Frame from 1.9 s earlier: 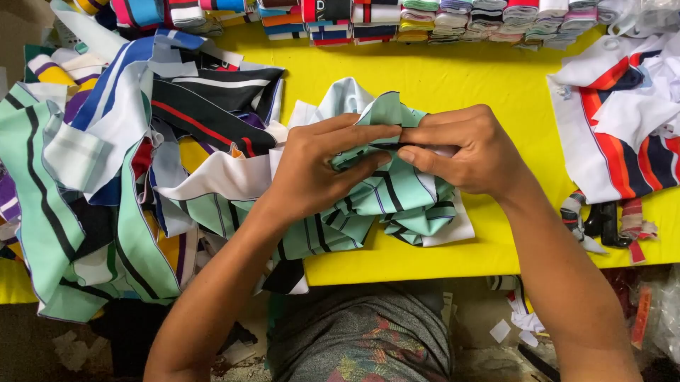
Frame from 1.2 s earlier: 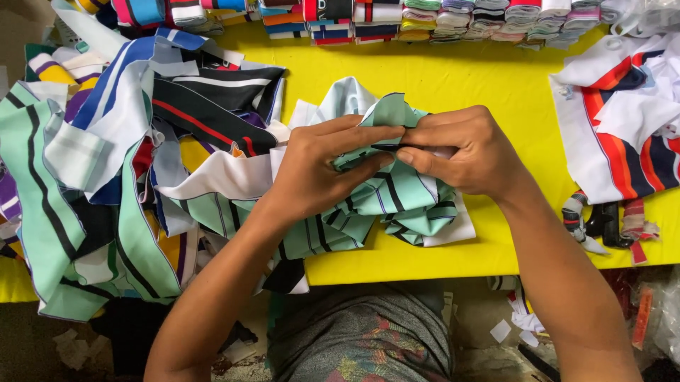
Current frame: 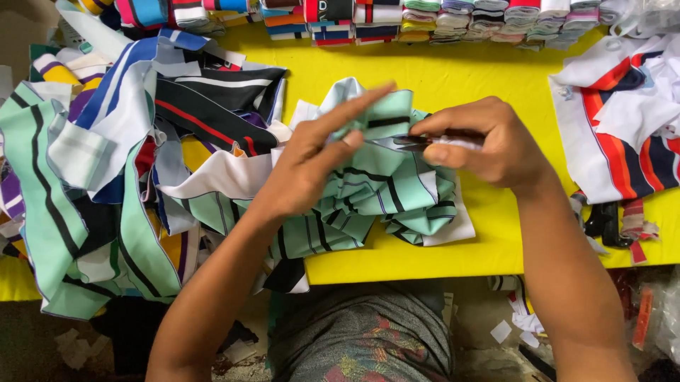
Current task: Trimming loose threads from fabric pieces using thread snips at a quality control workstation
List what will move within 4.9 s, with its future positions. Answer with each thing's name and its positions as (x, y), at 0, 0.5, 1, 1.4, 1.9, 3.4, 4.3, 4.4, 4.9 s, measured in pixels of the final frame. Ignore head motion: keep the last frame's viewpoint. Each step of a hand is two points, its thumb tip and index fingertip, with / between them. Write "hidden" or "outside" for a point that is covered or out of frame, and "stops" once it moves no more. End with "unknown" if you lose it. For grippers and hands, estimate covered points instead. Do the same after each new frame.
black thread snips: (430, 141) (434, 123) (474, 108) (463, 109) (458, 106) (419, 137) (418, 136) (418, 136) (420, 142)
mint green fabric strip with black stripe: (380, 133) (388, 152) (383, 151) (389, 153) (389, 148) (363, 137) (361, 137) (360, 136) (367, 143)
left hand: (359, 132)/(384, 85) (353, 134)/(393, 110) (338, 113)/(350, 119) (364, 144)/(371, 120) (384, 166)/(390, 131) (371, 137)/(384, 114) (376, 142)/(385, 123) (376, 141)/(385, 123) (382, 147)/(394, 130)
right hand: (428, 152)/(413, 136) (415, 144)/(408, 125) (451, 130)/(439, 125) (442, 129)/(428, 127) (436, 123)/(424, 119) (418, 140)/(401, 129) (419, 140)/(402, 131) (419, 140)/(402, 129) (413, 141)/(396, 134)

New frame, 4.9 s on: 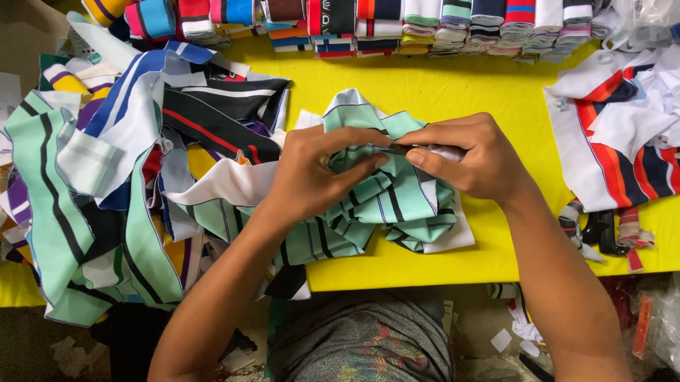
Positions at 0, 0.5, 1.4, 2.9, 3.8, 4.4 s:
left hand: (382, 156)/(393, 140) (381, 156)/(393, 139) (381, 157)/(396, 139) (383, 162)/(397, 143) (369, 146)/(388, 123) (378, 153)/(384, 137)

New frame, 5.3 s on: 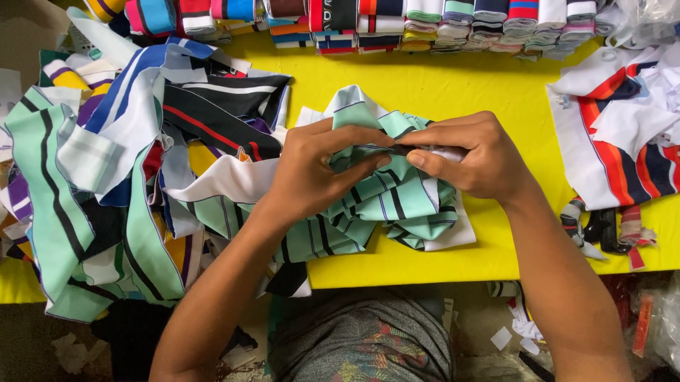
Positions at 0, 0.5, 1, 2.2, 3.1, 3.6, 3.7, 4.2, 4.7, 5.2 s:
black thread snips: (419, 151) (419, 149) (418, 151) (418, 152) (421, 150) (428, 135) (430, 136) (465, 119) (460, 115) (453, 119)
mint green fabric strip with black stripe: (367, 151) (368, 151) (368, 152) (368, 152) (365, 150) (380, 156) (380, 156) (389, 157) (389, 142) (392, 147)
left hand: (385, 158)/(394, 140) (386, 158)/(395, 139) (386, 160)/(397, 142) (385, 163)/(397, 142) (386, 155)/(400, 133) (390, 167)/(402, 112) (386, 166)/(398, 110) (338, 131)/(357, 147) (363, 129)/(331, 42) (380, 170)/(394, 135)
right hand: (415, 152)/(398, 142) (412, 150)/(394, 140) (407, 151)/(392, 142) (410, 152)/(395, 144) (417, 152)/(401, 140) (407, 160)/(392, 114) (404, 158)/(398, 138) (438, 135)/(429, 123) (432, 132)/(428, 127) (426, 129)/(418, 124)

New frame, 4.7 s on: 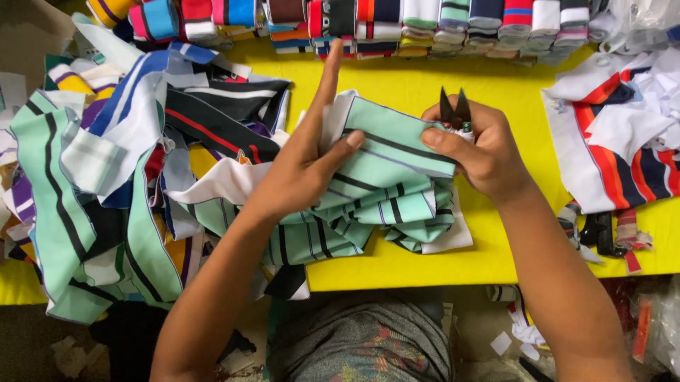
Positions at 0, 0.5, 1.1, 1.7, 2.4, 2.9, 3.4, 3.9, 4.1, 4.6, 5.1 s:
black thread snips: (457, 119) (450, 122) (449, 116) (448, 120) (417, 149) (422, 146) (418, 149) stops
mint green fabric strip with black stripe: (387, 144) (389, 150) (389, 152) (376, 146) (369, 145) (374, 143) stops
left hand: (361, 132)/(330, 47) (378, 172)/(391, 138) (394, 177)/(406, 145) (382, 158)/(385, 146) (375, 149)/(386, 133) (378, 153)/(390, 137) (381, 156)/(393, 137) (380, 155)/(393, 137) (383, 159)/(396, 139) stops
right hand: (429, 135)/(425, 130) (423, 132)/(415, 127) (420, 125)/(413, 117) (449, 122)/(415, 105) (420, 152)/(398, 143) (417, 149)/(396, 140) (414, 151)/(396, 142) (416, 150)/(400, 141) (411, 153)/(394, 144) stops

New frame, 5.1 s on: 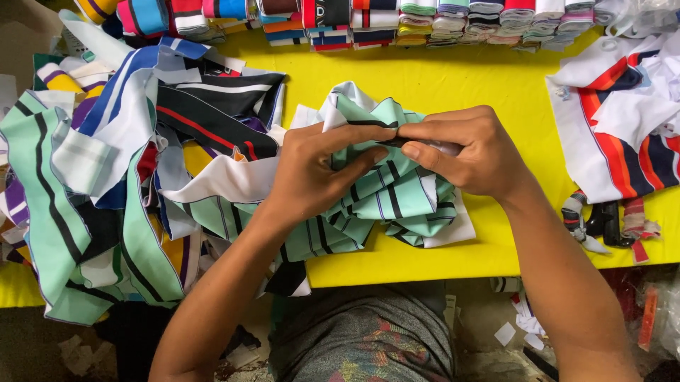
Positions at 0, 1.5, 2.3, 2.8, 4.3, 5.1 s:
left hand: (383, 152)/(395, 130) (386, 152)/(399, 123) (390, 155)/(401, 122) stops
right hand: (408, 140)/(389, 133) (406, 139)/(387, 128) (402, 145)/(385, 132) (399, 146)/(383, 135) (399, 150)/(385, 146) (398, 150)/(386, 151)

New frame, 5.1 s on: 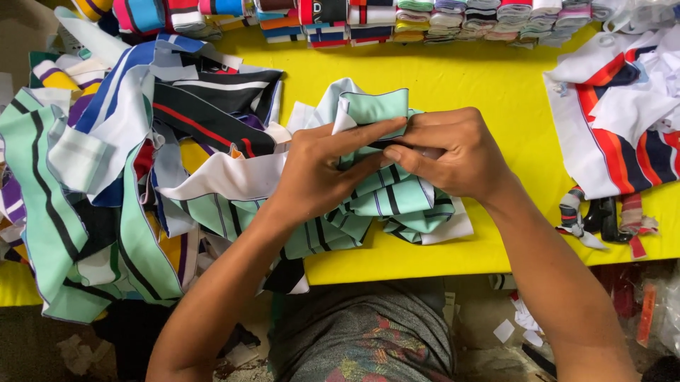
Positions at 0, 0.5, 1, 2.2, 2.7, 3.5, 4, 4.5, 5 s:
black thread snips: (410, 147) (408, 143) (413, 133) (412, 141) (409, 145) stops
mint green fabric strip with black stripe: (374, 127) (371, 133) (369, 131) (363, 139) (361, 142) (363, 142) (364, 141) (365, 139) (366, 131)
left hand: (388, 154)/(402, 115) (390, 151)/(402, 107) (365, 125)/(385, 107) (375, 143)/(384, 127) (379, 148)/(388, 132) (380, 152)/(389, 132) stops
right hand: (396, 146)/(384, 148) (397, 141)/(384, 138) (405, 133)/(386, 122) (402, 142)/(386, 131) stops

